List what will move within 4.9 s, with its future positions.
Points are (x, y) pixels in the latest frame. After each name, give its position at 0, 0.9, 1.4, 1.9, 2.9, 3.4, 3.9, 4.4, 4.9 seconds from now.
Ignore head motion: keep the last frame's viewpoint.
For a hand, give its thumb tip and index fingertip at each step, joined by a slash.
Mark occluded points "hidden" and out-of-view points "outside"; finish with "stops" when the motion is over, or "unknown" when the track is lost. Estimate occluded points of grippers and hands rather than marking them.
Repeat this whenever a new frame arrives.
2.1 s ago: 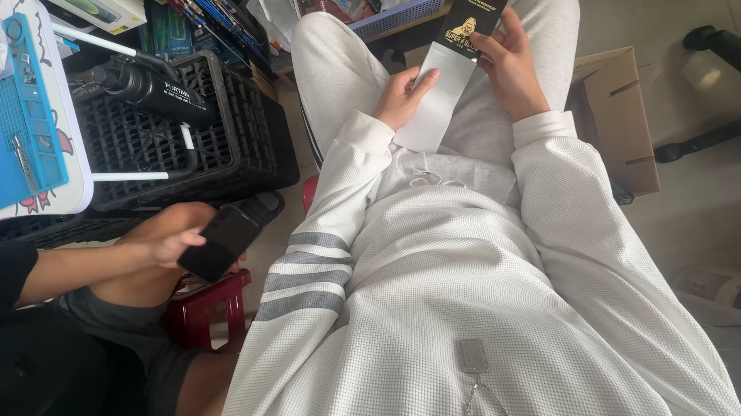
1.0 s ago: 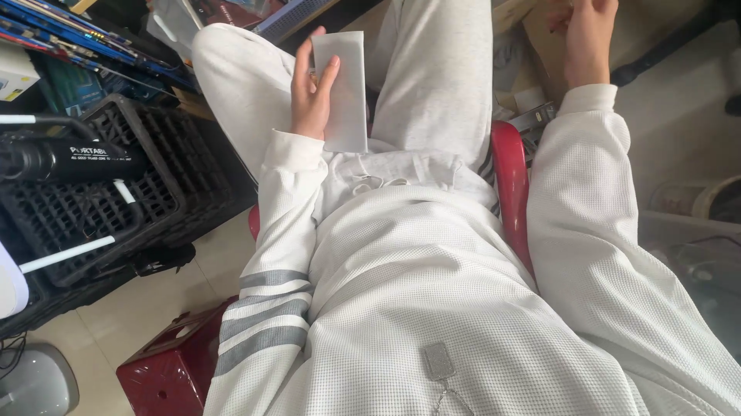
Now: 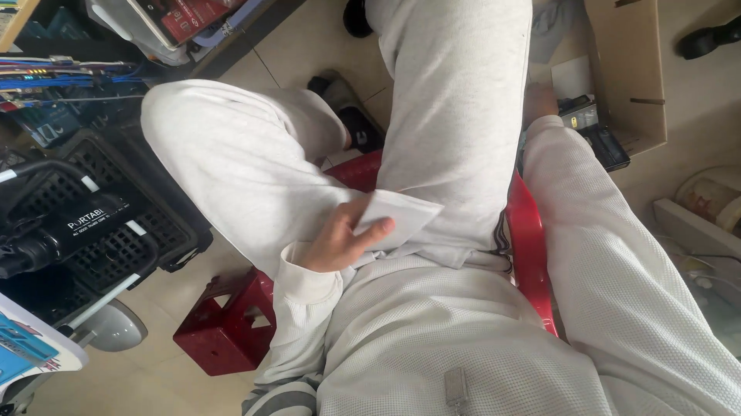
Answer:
white paper sleeve: (394, 222) (322, 184) (335, 170) hidden hidden hidden hidden hidden hidden
stack of white sleeves: hidden (565, 80) (413, 219) (320, 186) (272, 170) (160, 138) outside outside outside
black and silver screen protector box: (602, 147) (602, 147) (602, 147) (602, 147) (554, 130) outside outside outside outside
left hand: (394, 230)/(396, 214) (323, 193)/(364, 166) (329, 165)/(393, 155) (326, 203)/(361, 184) (225, 121)/(236, 69) (68, 89)/(90, 46) outside outside outside
right hand: (527, 94)/(527, 93) (575, 79)/(595, 68) (448, 207)/(410, 189) (576, 82)/(611, 37) (548, 183)/(540, 140) outside outside outside (165, 15)/outside

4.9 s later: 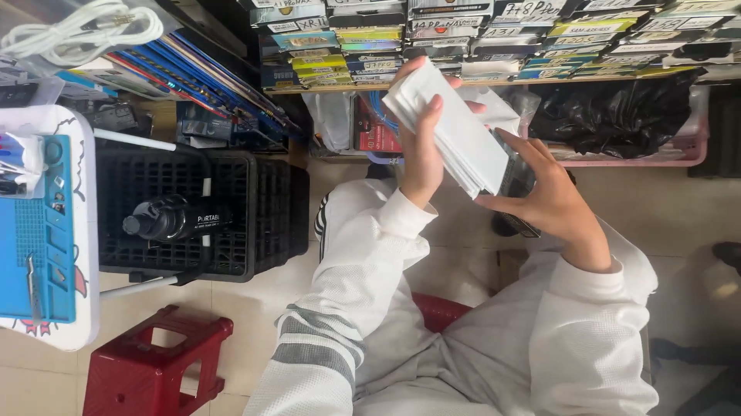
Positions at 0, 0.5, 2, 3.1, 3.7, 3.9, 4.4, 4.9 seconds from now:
black and silver screen protector box: (518, 179) (511, 180) (548, 144) (552, 143) (559, 141) (560, 136) (576, 119) (667, 201)
left hand: (439, 99)/(425, 65) (427, 92)/(408, 61) (517, 134)/(538, 100) (506, 127)/(531, 100) (518, 132)/(533, 113) (540, 163)/(537, 112) (508, 123)/(489, 82) (570, 197)/(578, 170)
right hand: (481, 202)/(497, 134) (489, 205)/(499, 138) (502, 170)/(555, 100) (499, 169)/(565, 96) (503, 166)/(569, 95) (511, 160)/(571, 94) (610, 134)/(646, 110) (660, 221)/(675, 202)

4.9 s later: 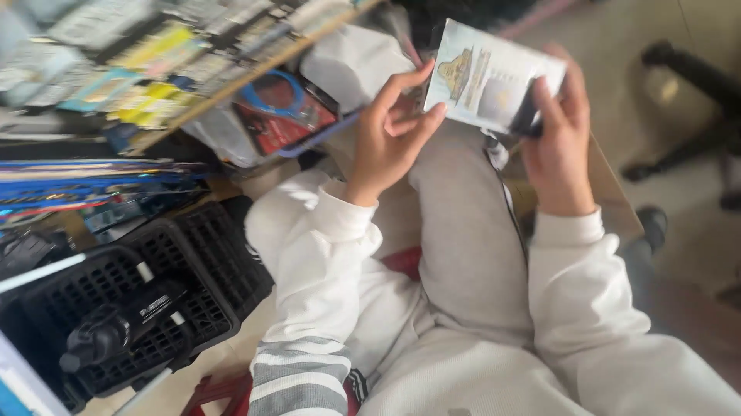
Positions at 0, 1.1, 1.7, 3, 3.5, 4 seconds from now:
black and silver screen protector box: (494, 79) (563, 242) hidden hidden hidden hidden
blue holographic screen protector box: (88, 146) (88, 146) (88, 146) (88, 146) (102, 153) (143, 179)
left hand: (439, 109)/(434, 76) (427, 103)/(431, 86) (393, 134)/(386, 119) (103, 136)/(169, 128) (144, 133)/(176, 145) (191, 179)/(206, 185)
right hand: (543, 80)/(551, 52) (576, 230)/(574, 213) (499, 94)/(490, 83) (371, 149)/(360, 127) (366, 153)/(356, 134) (367, 151)/(360, 127)

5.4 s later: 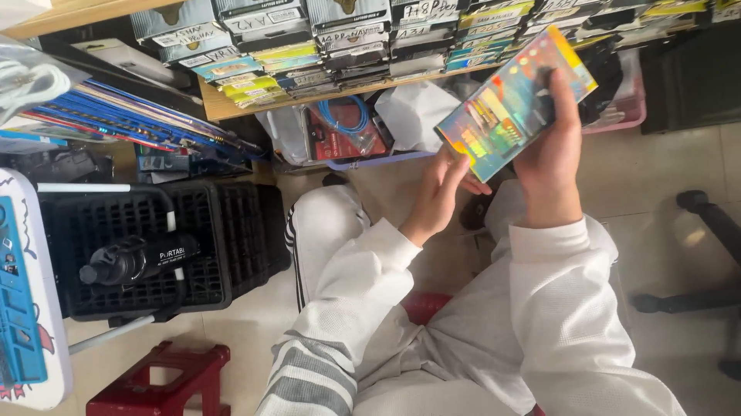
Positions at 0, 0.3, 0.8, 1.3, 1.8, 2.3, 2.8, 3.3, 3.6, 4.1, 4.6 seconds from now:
blue holographic screen protector box: (516, 104) (516, 100) (517, 103) (521, 102) (484, 112) (620, 112) (637, 241) hidden hidden hidden hidden
stack of white sleeves: hidden hidden hidden hidden hidden (478, 134) (446, 135) (434, 145) (442, 146) (432, 146) (417, 151)
left hand: (465, 155)/(484, 155) (454, 157)/(471, 156) (458, 162)/(465, 151) (444, 154)/(433, 140) (417, 140)/(437, 134) (448, 141)/(440, 124) (407, 130)/(413, 112) (416, 118)/(432, 124) (433, 116)/(442, 120) (418, 135)/(421, 122) (421, 147)/(407, 125)
right hand: (558, 74)/(532, 69) (560, 70)/(542, 64) (563, 74)/(554, 59) (566, 77)/(573, 60) (497, 102)/(514, 89) (707, 112)/(696, 83) (669, 239)/(659, 225) (626, 243)/(620, 241) (628, 262)/(627, 264) (632, 216)/(636, 216) (447, 101)/(452, 92)

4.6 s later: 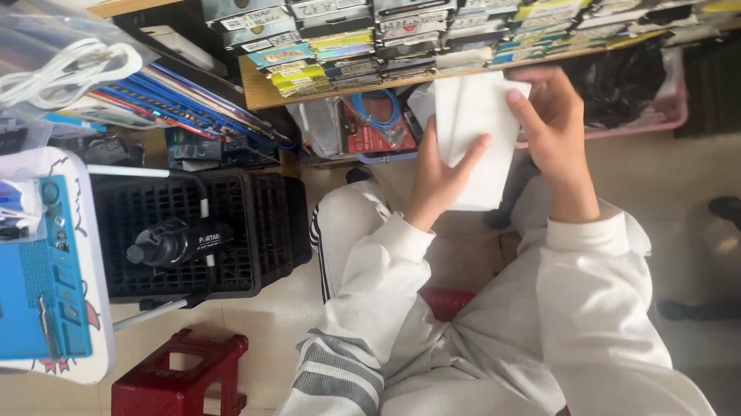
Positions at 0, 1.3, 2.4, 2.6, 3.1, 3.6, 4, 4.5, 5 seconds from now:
stack of white sleeves: (477, 141) (511, 159) (503, 171) (500, 170) (491, 163) (487, 160) (495, 168) (482, 160) (490, 165)
clear screen protector with gold logo: hidden (537, 119) (562, 100) (554, 95) (543, 86) (537, 82) (549, 95) (520, 79) (537, 85)
left hand: (486, 137)/(466, 115) (513, 155)/(479, 169) (503, 148)/(506, 157) (500, 144)/(502, 154) (492, 139)/(493, 142) (486, 136)/(487, 139) (496, 143)/(492, 156) (479, 132)/(480, 123) (487, 137)/(489, 132)
right hand: (515, 91)/(518, 82) (569, 94)/(566, 99) (597, 75)/(610, 54) (580, 83)/(606, 40) (526, 123)/(512, 97) (508, 147)/(492, 112) (566, 92)/(582, 46) (504, 154)/(482, 127) (554, 102)/(575, 50)

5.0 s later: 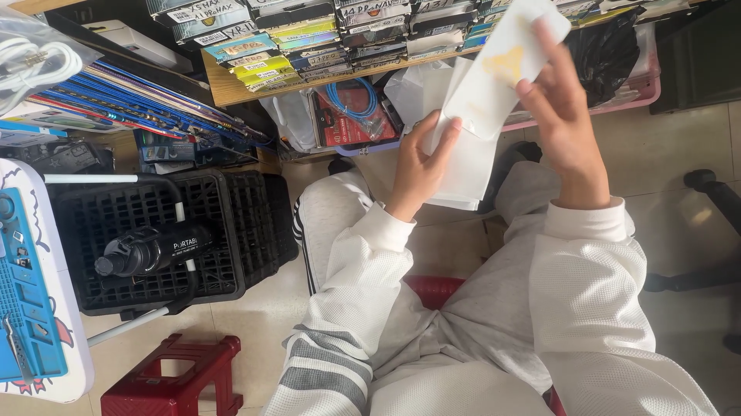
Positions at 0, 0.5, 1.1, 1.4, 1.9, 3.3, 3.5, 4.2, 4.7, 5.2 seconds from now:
clear screen protector with gold logo: (505, 67) (490, 59) (516, 73) (513, 71) (516, 76) (511, 71) (511, 69) (493, 62) (514, 73) (522, 82)
left hand: (459, 124)/(461, 118) (448, 115)/(454, 116) (463, 127)/(462, 134) (461, 126)/(463, 130) (465, 129)/(459, 142) (462, 125)/(459, 138) (462, 127)/(461, 135) (450, 118)/(454, 120) (462, 127)/(459, 139) (469, 133)/(472, 135)
right hand: (523, 84)/(540, 28) (490, 140)/(469, 123) (503, 119)/(507, 58) (483, 151)/(458, 115) (511, 103)/(530, 36) (522, 87)/(544, 24) (528, 83)/(557, 18) (503, 124)/(487, 89) (492, 137)/(477, 85) (535, 77)/(557, 19)

